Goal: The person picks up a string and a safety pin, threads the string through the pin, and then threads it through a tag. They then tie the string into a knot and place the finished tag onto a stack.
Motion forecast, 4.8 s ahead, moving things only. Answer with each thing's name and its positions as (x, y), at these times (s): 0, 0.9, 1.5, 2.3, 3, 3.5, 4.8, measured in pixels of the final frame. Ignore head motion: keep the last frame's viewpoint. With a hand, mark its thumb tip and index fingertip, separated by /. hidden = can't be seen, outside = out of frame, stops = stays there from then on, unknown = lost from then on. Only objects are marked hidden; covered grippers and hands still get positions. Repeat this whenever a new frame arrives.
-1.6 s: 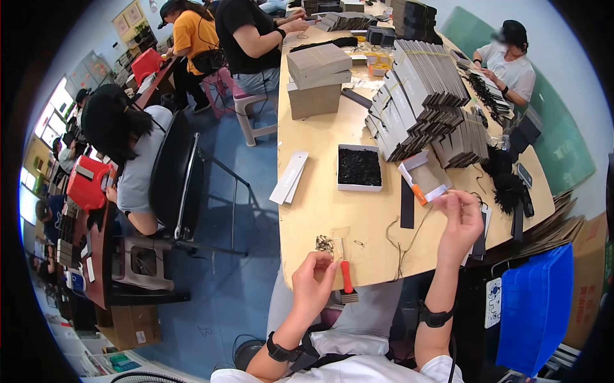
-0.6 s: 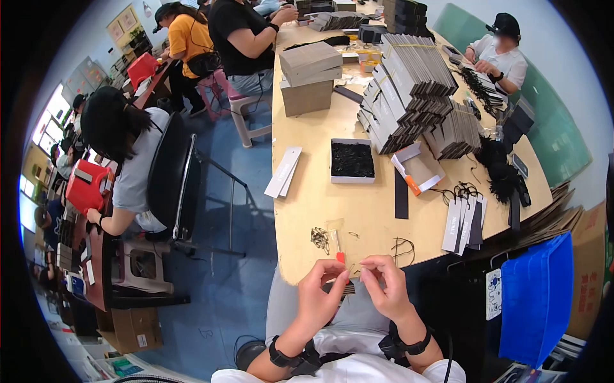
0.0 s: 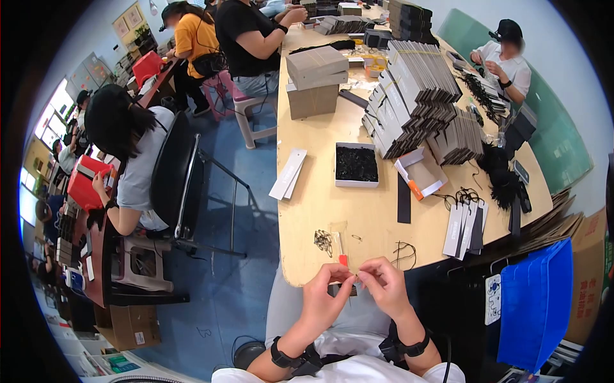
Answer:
black string: (356, 275) (362, 286) (356, 281) (353, 277) (373, 256) (363, 273) (368, 287)
small safety pin: (352, 276) (360, 285) (350, 272) (348, 273) (331, 257) hidden hidden
left hand: (351, 279)/(345, 270) (357, 285)/(358, 287) (352, 276)/(351, 276) (349, 272)/(348, 273) (325, 254)/(324, 251) (358, 275)/(362, 271) (362, 284)/(365, 280)
right hand: (361, 275)/(362, 265) (364, 282)/(365, 280) (363, 280)/(364, 278) (356, 279)/(357, 276) (405, 249)/(406, 244) (372, 275)/(376, 274) (367, 288)/(377, 283)

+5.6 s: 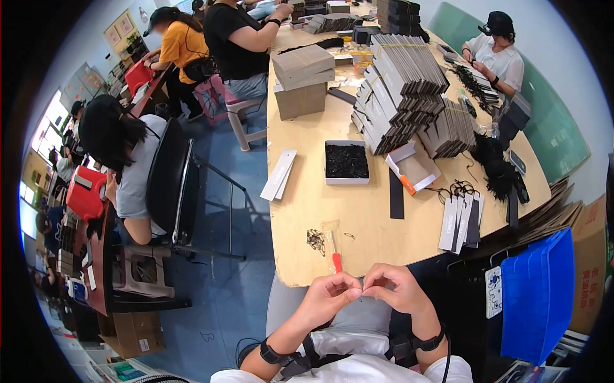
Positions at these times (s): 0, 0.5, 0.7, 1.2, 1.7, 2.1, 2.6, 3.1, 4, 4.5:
black string: (363, 290) (362, 294) (363, 298) (361, 285) (366, 277) (360, 277) (354, 269) (357, 277) (351, 288) (353, 286)
left hand: (359, 292)/(360, 290) (358, 294)/(359, 291) (358, 296)/(359, 293) (360, 291)/(357, 287) (358, 277)/(360, 273) (356, 279)/(353, 274) (349, 276)/(352, 269) (353, 283)/(355, 276) (353, 296)/(354, 295) (352, 292)/(356, 291)
right hand: (364, 293)/(368, 286) (363, 294)/(364, 292) (363, 295)/(365, 293) (361, 290)/(363, 287) (370, 273)/(372, 272) (378, 267)/(378, 268) (360, 280)/(364, 278) (371, 276)/(373, 274) (360, 286)/(360, 285) (360, 284)/(362, 282)

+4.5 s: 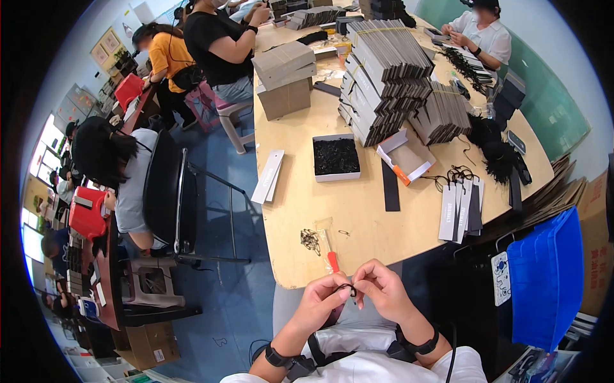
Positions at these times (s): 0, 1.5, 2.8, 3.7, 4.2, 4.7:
black string: (348, 286) (347, 276) (352, 280) (352, 293) (358, 306) (347, 313)
left hand: (347, 292)/(351, 291) (345, 279)/(341, 273) (347, 278)/(349, 278) (345, 287)/(341, 283) (334, 307)/(341, 302) (315, 307)/(313, 304)
right hand: (355, 283)/(357, 281) (356, 278)/(355, 275) (362, 282)/(359, 276) (365, 295)/(364, 290) (379, 310)/(374, 303) (380, 315)/(378, 310)

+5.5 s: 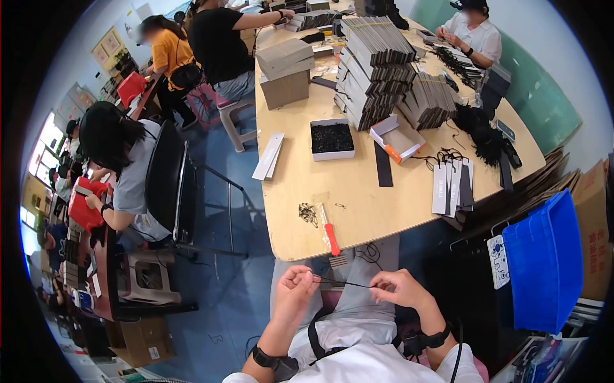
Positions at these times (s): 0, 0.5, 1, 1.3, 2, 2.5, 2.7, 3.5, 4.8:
black string: (345, 283) (348, 287) (357, 288) (362, 280) (353, 272) (354, 283) (355, 281) (366, 293) (352, 229)
left hand: (309, 274)/(308, 271) (312, 278)/(318, 266) (324, 276)/(327, 270) (335, 275)/(337, 271) (330, 272)/(336, 266) (339, 287)/(339, 284) (342, 283)/(338, 281) (366, 304)/(364, 299) (319, 233)/(315, 225)
right hand: (373, 291)/(373, 289) (376, 295)/(375, 292) (386, 289)/(385, 289) (391, 279)/(390, 280) (367, 274)/(365, 274) (367, 281)/(365, 282) (369, 282)/(367, 281) (366, 295)/(371, 289) (389, 264)/(400, 244)

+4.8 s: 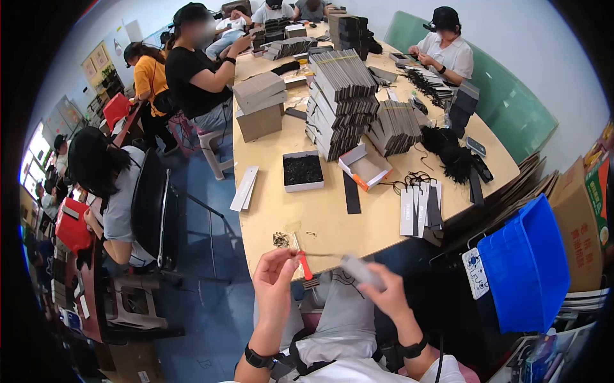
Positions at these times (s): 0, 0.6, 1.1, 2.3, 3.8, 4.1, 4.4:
black string: (321, 255) (393, 177) stops
black string: (343, 278) (343, 278) (339, 272) (315, 269) (312, 275) (312, 266) (322, 283)
gray paper hang tag: (363, 273) (401, 207) stops
small safety pin: hidden hidden hidden (285, 256) (309, 271) (265, 265) hidden
left hand: (289, 260)/(286, 253) (259, 265)/(257, 257) (274, 253)/(275, 245) (283, 259)/(280, 253) (306, 272)/(306, 272) (265, 262)/(264, 264) (312, 286)/(312, 289)
right hand: (359, 285)/(368, 266) (359, 291)/(366, 292) (373, 309)/(379, 308) (316, 270)/(320, 268) (314, 276)/(314, 273) (379, 260)/(369, 259) (339, 258)/(336, 262)

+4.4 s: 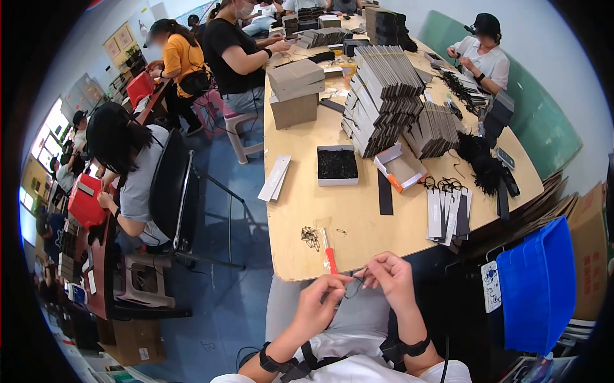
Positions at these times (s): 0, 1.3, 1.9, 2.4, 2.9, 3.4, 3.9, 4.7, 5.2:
black string: (352, 285) (352, 312) (356, 298) (354, 294) (356, 290) (353, 288) (350, 287) (349, 298) (350, 304)
left hand: (340, 287)/(340, 290) (356, 309)/(357, 308) (353, 298)/(352, 297) (353, 295)/(349, 293) (352, 291)/(352, 292) (342, 283)/(340, 292) (354, 296)/(353, 286) (347, 299)/(351, 300) (349, 302)/(353, 306)
right hand: (371, 261)/(367, 265) (358, 301)/(359, 299) (358, 296)/(358, 293) (354, 295)/(357, 293) (356, 293)/(357, 292) (365, 282)/(366, 283) (360, 289)/(360, 289) (355, 297)/(356, 294) (358, 300)/(359, 298)

